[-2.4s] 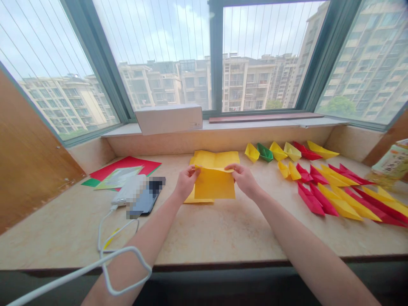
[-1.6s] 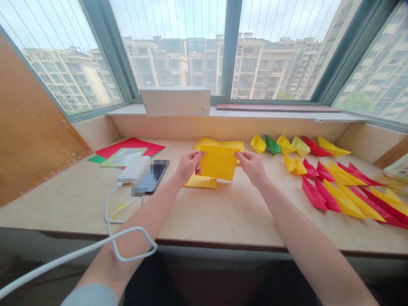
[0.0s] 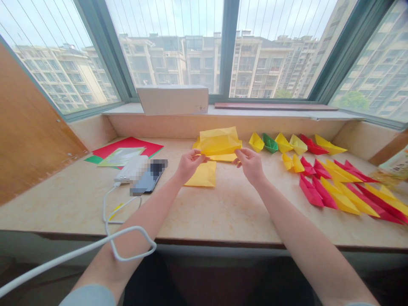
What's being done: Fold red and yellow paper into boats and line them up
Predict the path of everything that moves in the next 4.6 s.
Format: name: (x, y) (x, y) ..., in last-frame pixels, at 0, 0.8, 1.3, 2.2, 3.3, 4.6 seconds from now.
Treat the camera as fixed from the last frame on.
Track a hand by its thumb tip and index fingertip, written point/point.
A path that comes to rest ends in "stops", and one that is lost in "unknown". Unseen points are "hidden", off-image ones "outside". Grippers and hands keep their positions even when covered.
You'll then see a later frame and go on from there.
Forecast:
small yellow paper sheet: (220, 143) (215, 143) (222, 146) (217, 151) (213, 169) (196, 167)
large creased yellow paper sheet: (217, 150) (217, 150) (217, 150) (217, 150) (217, 150) (210, 145)
folded yellow paper: (202, 174) (202, 174) (202, 174) (202, 174) (202, 174) (180, 170)
left hand: (208, 156)/(205, 155) (210, 157)/(205, 153) (217, 164)/(203, 142) (204, 155)/(203, 153) (209, 165)/(201, 175) (197, 148)/(203, 144)
right hand: (235, 150)/(234, 153) (233, 153)/(239, 141) (229, 155)/(227, 155) (225, 161)/(223, 162) (232, 164)/(228, 162) (218, 173)/(207, 173)

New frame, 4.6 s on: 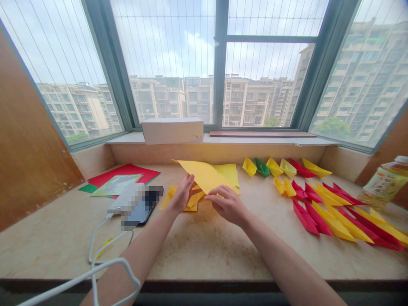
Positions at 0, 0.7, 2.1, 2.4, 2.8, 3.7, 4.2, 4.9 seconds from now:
small yellow paper sheet: (193, 196) (174, 192) stops
large creased yellow paper sheet: (205, 176) (223, 210) (219, 190) (218, 184) (219, 185) (220, 187) (219, 175) (220, 181)
left hand: (194, 176)/(200, 171) (206, 190)/(210, 181) (202, 183)/(203, 176) (199, 179)/(199, 174) (198, 178)/(195, 169) (199, 180)/(202, 176) (198, 179)/(203, 175) (199, 180)/(199, 173)
right hand: (214, 200)/(204, 201) (241, 172)/(237, 171) (240, 174)/(241, 168) (235, 179)/(235, 174) (237, 177)/(239, 170) (237, 179)/(234, 174) (241, 173)/(235, 175) (241, 176)/(240, 173)

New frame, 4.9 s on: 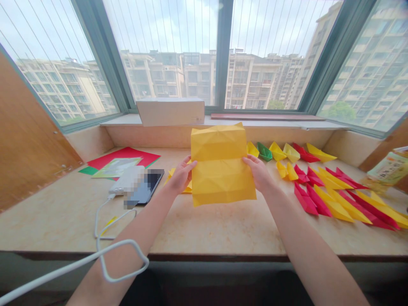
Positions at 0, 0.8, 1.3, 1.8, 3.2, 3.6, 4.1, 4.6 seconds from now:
large creased yellow paper sheet: (221, 164) (222, 160) (220, 168) (217, 163) (230, 150) (229, 152) (219, 171) (217, 179)
left hand: (199, 163)/(199, 156) (197, 161)/(201, 157) (197, 160)/(194, 150) (199, 163)/(195, 150) (215, 181)/(217, 180) (219, 187)/(222, 187) (190, 157)/(207, 159) (211, 172)/(212, 161)
right hand: (243, 159)/(242, 156) (243, 158)/(240, 156) (243, 158)/(243, 155) (239, 160)/(240, 149) (234, 161)/(229, 153) (233, 162)/(232, 153) (228, 168)/(224, 164) (226, 166)/(219, 170)

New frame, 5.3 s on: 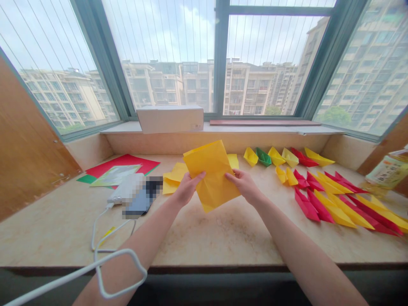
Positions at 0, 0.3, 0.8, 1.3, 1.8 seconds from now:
large creased yellow paper sheet: (212, 174) (207, 168) (218, 169) (221, 180) (216, 179)
left hand: (206, 173)/(209, 167) (201, 168)/(201, 161) (184, 161)/(198, 161) (204, 175)/(201, 167) (202, 171)/(196, 166)
right hand: (226, 175)/(222, 175) (225, 175)/(224, 169) (240, 163)/(243, 156) (236, 167)/(242, 156) (233, 172)/(232, 168)

